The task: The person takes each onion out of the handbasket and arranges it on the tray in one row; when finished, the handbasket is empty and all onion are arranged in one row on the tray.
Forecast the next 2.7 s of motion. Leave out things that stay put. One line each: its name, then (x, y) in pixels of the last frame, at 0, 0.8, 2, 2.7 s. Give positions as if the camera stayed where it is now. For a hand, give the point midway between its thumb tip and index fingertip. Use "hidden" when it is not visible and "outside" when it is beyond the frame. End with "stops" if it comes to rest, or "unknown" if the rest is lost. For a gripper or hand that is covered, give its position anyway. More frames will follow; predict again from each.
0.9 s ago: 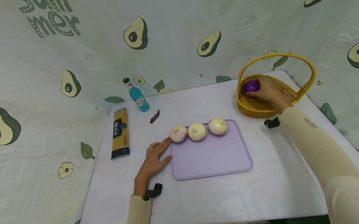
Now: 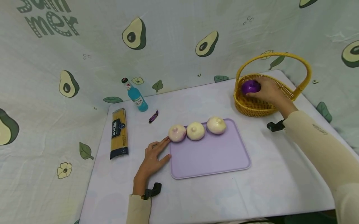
purple onion: (251, 88) (251, 92) (235, 117) (230, 122)
right hand: (254, 85) (254, 89) (238, 118) (234, 123)

